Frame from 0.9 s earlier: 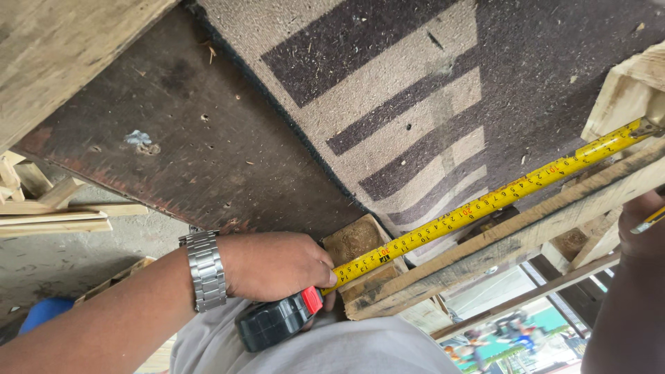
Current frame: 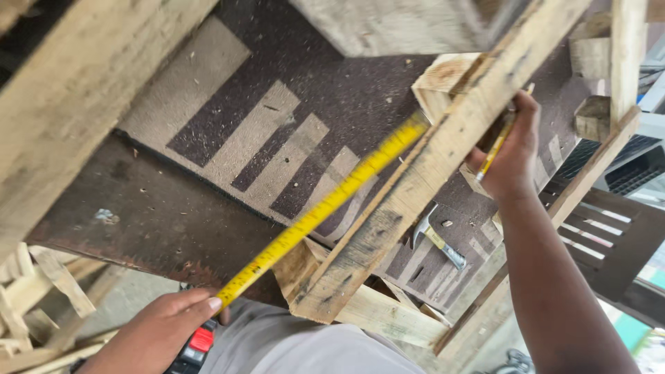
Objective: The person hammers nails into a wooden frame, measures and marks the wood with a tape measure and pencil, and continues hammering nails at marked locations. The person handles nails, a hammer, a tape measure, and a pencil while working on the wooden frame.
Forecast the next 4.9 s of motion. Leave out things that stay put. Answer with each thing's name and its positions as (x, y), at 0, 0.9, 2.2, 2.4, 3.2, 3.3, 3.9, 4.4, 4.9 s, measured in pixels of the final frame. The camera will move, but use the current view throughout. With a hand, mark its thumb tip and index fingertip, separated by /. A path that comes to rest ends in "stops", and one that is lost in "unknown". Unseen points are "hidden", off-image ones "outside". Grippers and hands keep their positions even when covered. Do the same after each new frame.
black and red tape measure: (193, 349) (157, 263) (150, 212) stops
yellow pencil: (501, 139) (503, 222) (227, 137) stops
yellow-handled claw hammer: (439, 242) (439, 242) (427, 243) (439, 258) (507, 208) (512, 203) (472, 195) (503, 199) (554, 190)
small dark nail: hidden hidden (408, 149) (501, 75) (483, 47) (481, 46) (478, 44) (489, 76) (493, 84)
left hand: (218, 299)/(225, 299) (200, 251)/(142, 209) (406, 154)/(419, 146) (505, 78)/(510, 76) (479, 44)/(488, 41) (479, 42)/(485, 39) (475, 43)/(482, 37) (492, 72)/(495, 74) (492, 82)/(492, 84)
right hand: (458, 133)/(503, 95) (477, 203)/(519, 186) (418, 246)/(425, 235) (428, 264)/(429, 254) (479, 220)/(476, 203) (483, 215)/(477, 194) (443, 202)/(438, 187) (467, 212)/(466, 191) (514, 207)/(520, 176)

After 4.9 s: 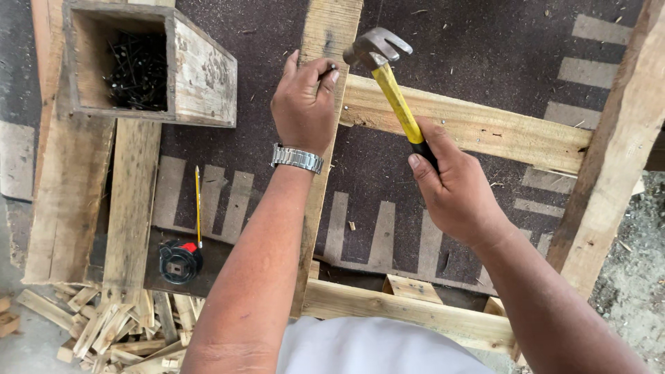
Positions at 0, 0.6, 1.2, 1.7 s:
yellow-handled claw hammer: (410, 127) (425, 126) (399, 117) (461, 65)
left hand: (332, 66)/(333, 68) (334, 66)/(334, 68) (292, 76)/(288, 49) (270, 51)/(276, 44)
right hand: (416, 158)/(415, 123) (416, 155)/(416, 143) (410, 143)/(419, 150) (464, 119)/(460, 114)

